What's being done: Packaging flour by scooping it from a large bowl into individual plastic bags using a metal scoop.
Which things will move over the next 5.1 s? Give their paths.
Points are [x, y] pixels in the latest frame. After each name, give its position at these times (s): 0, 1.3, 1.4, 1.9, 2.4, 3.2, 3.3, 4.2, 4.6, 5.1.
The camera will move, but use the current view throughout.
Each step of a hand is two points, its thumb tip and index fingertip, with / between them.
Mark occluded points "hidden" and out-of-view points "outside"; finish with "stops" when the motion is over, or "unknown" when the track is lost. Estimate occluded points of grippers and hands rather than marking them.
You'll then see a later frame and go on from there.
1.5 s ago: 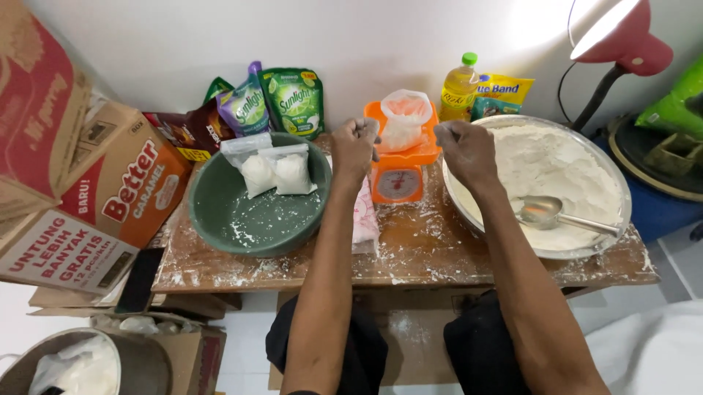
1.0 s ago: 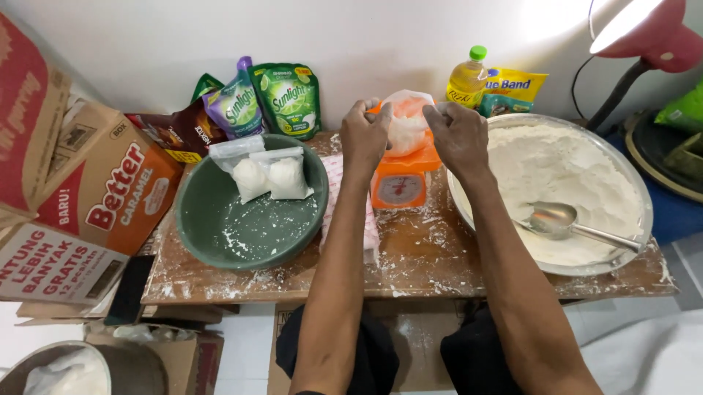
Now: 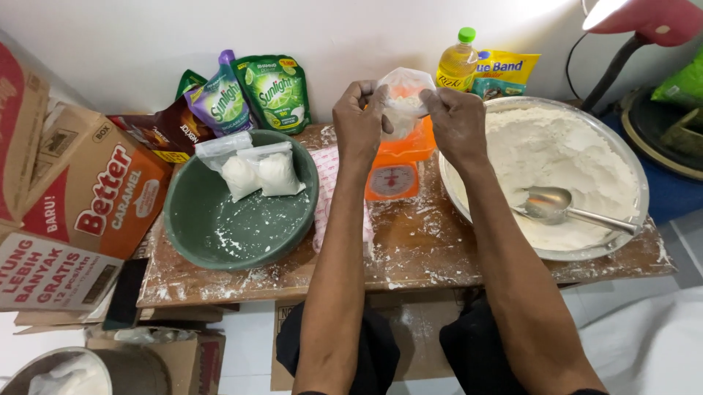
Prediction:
open clear plastic bag of flour: [402, 105] [499, 134] [503, 145] [516, 180] [512, 187] [510, 188] [510, 188] [523, 188] [524, 185] [527, 183]
metal scoop: [556, 206] [556, 206] [556, 206] [556, 206] [563, 209] [576, 201] [572, 201] [616, 197] [587, 201] [584, 188]
left hand: [383, 87]/[385, 87] [490, 108]/[477, 114] [493, 116]/[480, 121] [524, 149]/[513, 151] [517, 153]/[511, 163] [517, 151]/[508, 162] [517, 152]/[509, 163] [527, 153]/[521, 161] [526, 157]/[521, 165] [533, 159]/[529, 169]
right hand: [429, 90]/[440, 119] [534, 110]/[536, 142] [539, 118]/[540, 150] [537, 153]/[543, 174] [564, 214]/[578, 213] [594, 228]/[588, 237] [584, 222]/[581, 234] [640, 221]/[637, 220] [626, 220]/[622, 220] [617, 184]/[608, 205]

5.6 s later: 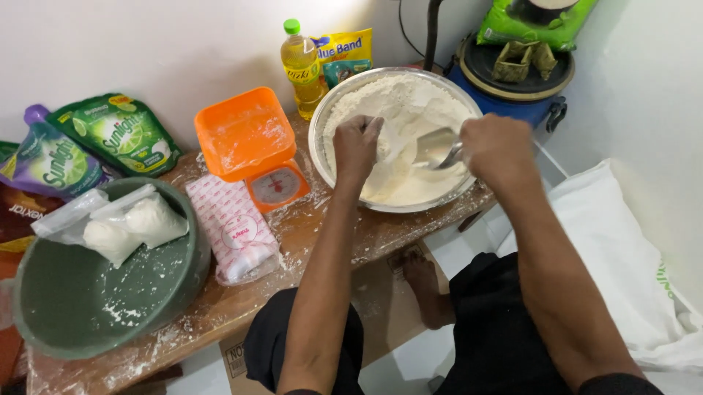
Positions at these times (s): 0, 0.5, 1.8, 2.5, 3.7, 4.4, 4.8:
open clear plastic bag of flour: [384, 155] [385, 157] [392, 149] [369, 126] [233, 111] [236, 121] [235, 121]
metal scoop: [442, 150] [424, 162] stops
left hand: [379, 120]/[380, 126] [383, 121]/[382, 126] [385, 123]/[376, 131] [351, 105]/[342, 100] [196, 85]/[192, 86] [208, 104]/[205, 107] [180, 116]/[171, 116]
right hand: [469, 152]/[471, 157] [448, 165]/[450, 165] [400, 122]/[401, 140] [388, 97]/[387, 119] [245, 77]/[260, 96] [249, 95]/[266, 110] [261, 102]/[279, 116]

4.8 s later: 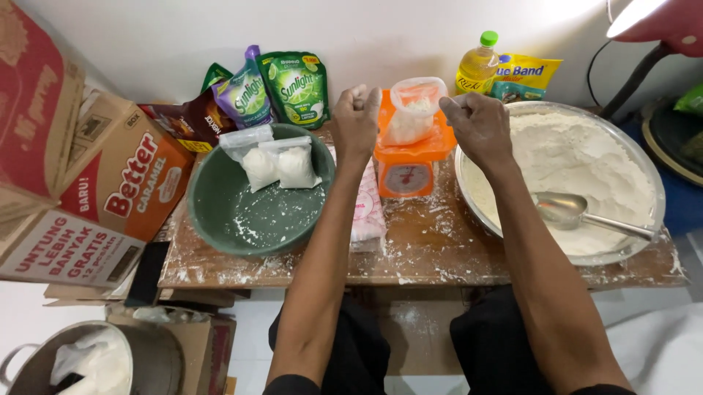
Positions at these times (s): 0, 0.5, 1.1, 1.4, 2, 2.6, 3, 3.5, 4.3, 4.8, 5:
open clear plastic bag of flour: [413, 111] [413, 111] [413, 111] [413, 111] [414, 110] [418, 105] [437, 95] [490, 102] [528, 168] [530, 188] [523, 187]
left hand: [376, 91]/[363, 89] [368, 145]/[369, 143] [392, 147]/[392, 143] [389, 119]/[389, 116] [402, 91]/[391, 90] [403, 88]/[404, 94] [419, 73]/[421, 83] [475, 78]/[472, 88] [535, 136]/[527, 135] [544, 150]/[539, 158] [537, 151]/[534, 158]
right hand: [445, 101]/[452, 118] [453, 143]/[461, 158] [465, 149]/[467, 160] [465, 118]/[465, 127] [431, 92]/[443, 115] [440, 92]/[456, 118] [460, 78]/[482, 111] [520, 86]/[544, 119] [556, 136]/[555, 161] [567, 175]/[562, 184] [586, 219]/[598, 212]

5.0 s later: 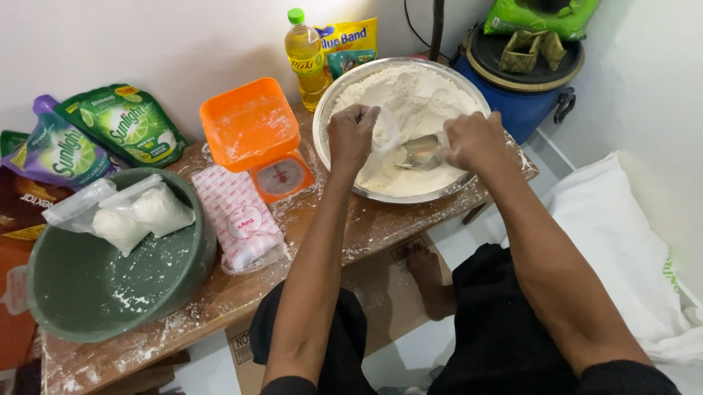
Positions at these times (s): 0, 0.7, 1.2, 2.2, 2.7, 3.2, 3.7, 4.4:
open clear plastic bag of flour: [380, 145] [382, 148] [385, 150] [395, 144] stops
metal scoop: [425, 153] [447, 150] [435, 140] [421, 143] [423, 129] [433, 152] [425, 151] [426, 156]
left hand: [375, 108]/[377, 115] [376, 115]/[378, 122] [379, 118]/[379, 124] [393, 118]/[393, 121] [387, 116]/[389, 119] [385, 114]/[385, 117] [391, 116]/[391, 117] [381, 127]/[370, 117]
right hand: [441, 153]/[449, 143] [472, 164]/[475, 173] [454, 156]/[458, 166] [448, 144]/[457, 153] [462, 116]/[467, 144] [455, 159]/[459, 160] [435, 150]/[444, 144] [404, 124]/[403, 139]

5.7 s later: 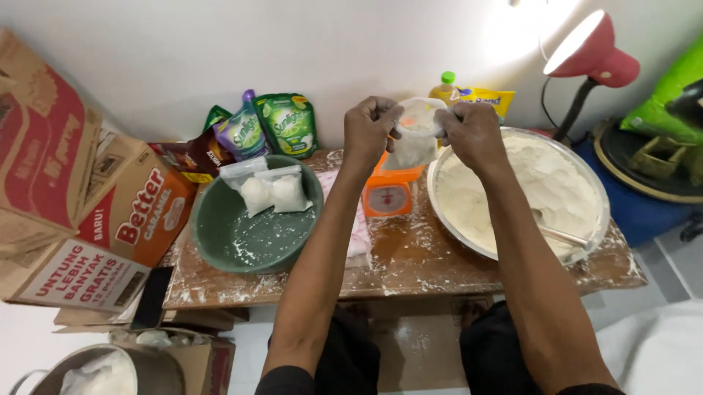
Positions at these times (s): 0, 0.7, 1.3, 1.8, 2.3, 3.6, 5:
open clear plastic bag of flour: [415, 132] [384, 138] [383, 142] [383, 142] [383, 142] [389, 129] [479, 160]
left hand: [400, 108]/[398, 109] [371, 122]/[369, 126] [344, 129]/[345, 138] [333, 196]/[337, 202] [341, 211]/[345, 217] [380, 117]/[375, 120] [469, 135]/[459, 143]
right hand: [438, 114]/[438, 132] [402, 125]/[404, 140] [413, 137]/[424, 149] [444, 192]/[447, 201] [451, 199]/[453, 198] [403, 123]/[413, 141] [503, 139]/[501, 159]

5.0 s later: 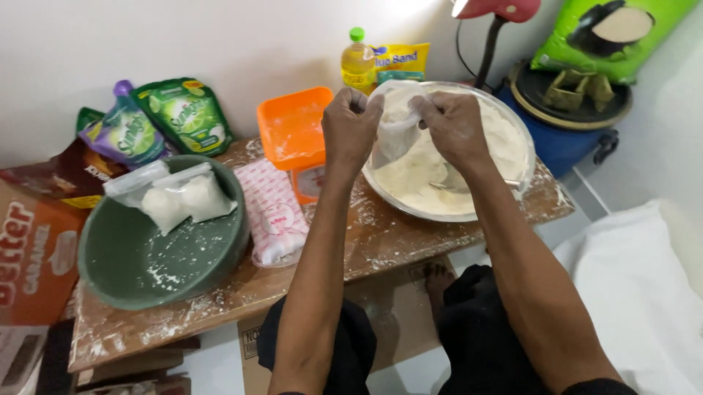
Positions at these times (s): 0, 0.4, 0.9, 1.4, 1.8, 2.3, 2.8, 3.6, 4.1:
open clear plastic bag of flour: [394, 123] [419, 162] [425, 167] [425, 166] [424, 167] [426, 166] [441, 165] [447, 160] [443, 165]
metal scoop: [455, 179] [455, 179] [455, 179] [467, 180] [471, 170] [483, 162] [501, 168] [477, 156] [483, 171]
left hand: [378, 97]/[370, 108] [415, 137]/[411, 135] [424, 135]/[424, 140] [424, 136]/[424, 142] [422, 137]/[423, 144] [425, 135]/[426, 141] [441, 136]/[437, 157] [443, 141]/[448, 147] [441, 138]/[443, 142]
right hand: [415, 96]/[417, 118] [432, 134]/[436, 150] [469, 161]/[478, 169] [497, 196]/[494, 200] [495, 193]/[491, 198] [504, 186]/[505, 193] [524, 182]/[541, 196] [528, 148]/[525, 179] [504, 184]/[503, 191]

